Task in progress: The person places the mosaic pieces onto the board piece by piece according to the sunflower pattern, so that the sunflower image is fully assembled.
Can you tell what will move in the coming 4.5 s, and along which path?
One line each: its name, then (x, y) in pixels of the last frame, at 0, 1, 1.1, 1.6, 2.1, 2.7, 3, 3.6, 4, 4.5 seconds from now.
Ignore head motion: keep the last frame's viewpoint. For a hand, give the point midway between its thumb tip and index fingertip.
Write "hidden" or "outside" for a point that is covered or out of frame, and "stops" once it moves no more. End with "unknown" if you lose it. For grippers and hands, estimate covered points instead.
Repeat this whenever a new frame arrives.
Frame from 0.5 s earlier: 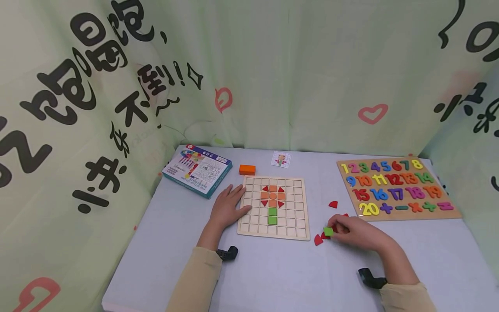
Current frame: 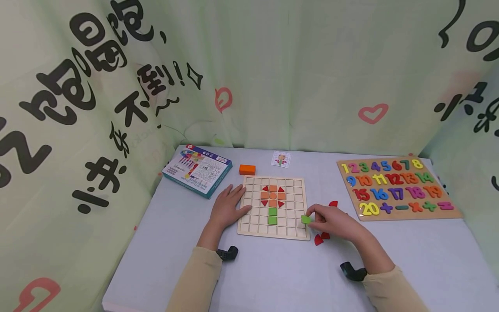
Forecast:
green square mosaic tile: (306, 220) (273, 227) stops
red quarter-circle mosaic tile: (318, 240) (318, 240) (318, 240) (318, 240) (318, 240) (318, 240) (318, 240) (318, 240) (318, 240) (319, 226)
right hand: (312, 221) (280, 228) (279, 228) (279, 228) (280, 228) (288, 222) (306, 217) (320, 234) (321, 238) (323, 228)

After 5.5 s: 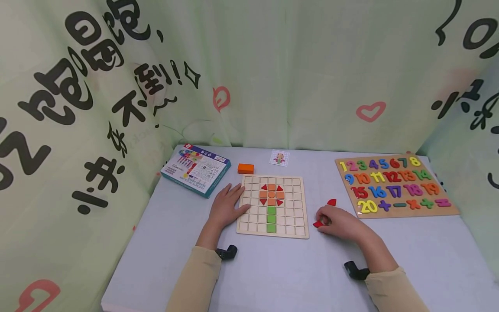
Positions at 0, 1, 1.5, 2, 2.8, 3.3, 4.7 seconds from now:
red quarter-circle mosaic tile: (317, 224) (312, 216) (294, 217) (283, 217) stops
right hand: (321, 224) (315, 216) (297, 217) (285, 217) (285, 218) (284, 217) (330, 221)

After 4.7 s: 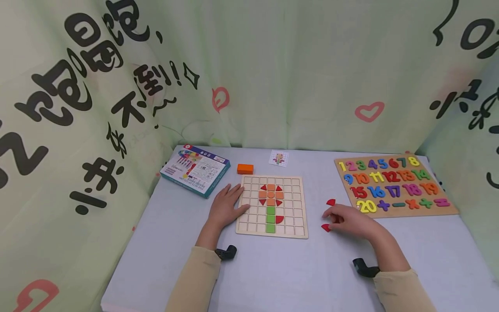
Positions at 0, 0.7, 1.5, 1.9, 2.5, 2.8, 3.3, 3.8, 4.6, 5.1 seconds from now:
red quarter-circle mosaic tile: (326, 228) (324, 224) (316, 214) (315, 214) (317, 216) (317, 215) (308, 210) (289, 208) (280, 211) (280, 211)
right hand: (329, 221) (327, 224) (320, 215) (318, 215) (320, 216) (323, 215) (315, 210) (297, 209) (287, 211) (288, 211)

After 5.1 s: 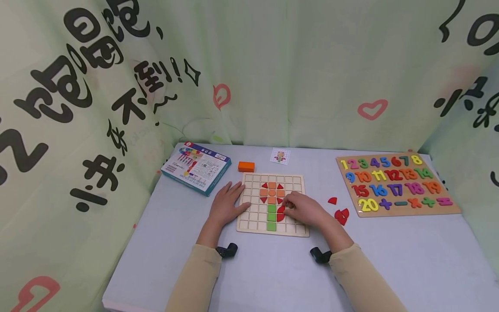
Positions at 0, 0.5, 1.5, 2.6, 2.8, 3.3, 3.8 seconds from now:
red quarter-circle mosaic tile: (333, 200) (333, 200) (333, 201) (326, 201) (323, 200) (309, 202) (293, 208)
right hand: (289, 209) (296, 207) (337, 200) (330, 202) (327, 201) (313, 203) (298, 209)

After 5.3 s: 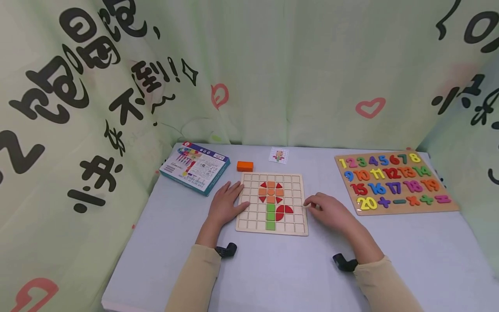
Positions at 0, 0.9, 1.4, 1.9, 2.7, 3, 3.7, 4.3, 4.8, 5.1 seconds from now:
red quarter-circle mosaic tile: hidden (339, 219) (332, 216) (332, 216) (332, 223) (331, 222) (322, 216) (292, 209) (269, 211) (263, 215)
right hand: (311, 206) (343, 219) (335, 217) (337, 218) (335, 222) (335, 221) (329, 216) (300, 210) (277, 213) (270, 216)

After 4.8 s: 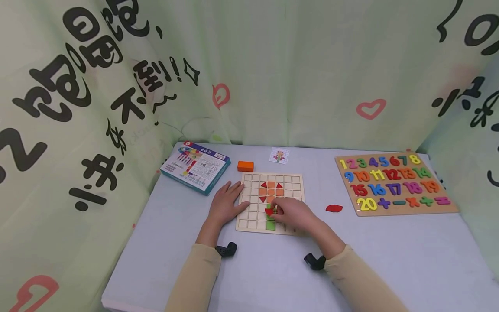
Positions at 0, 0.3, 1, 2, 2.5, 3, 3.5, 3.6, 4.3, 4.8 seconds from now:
right hand: (277, 213) (271, 216) (270, 215) (314, 203) (336, 207) (336, 207) (334, 207) (334, 207) (330, 210) (326, 209)

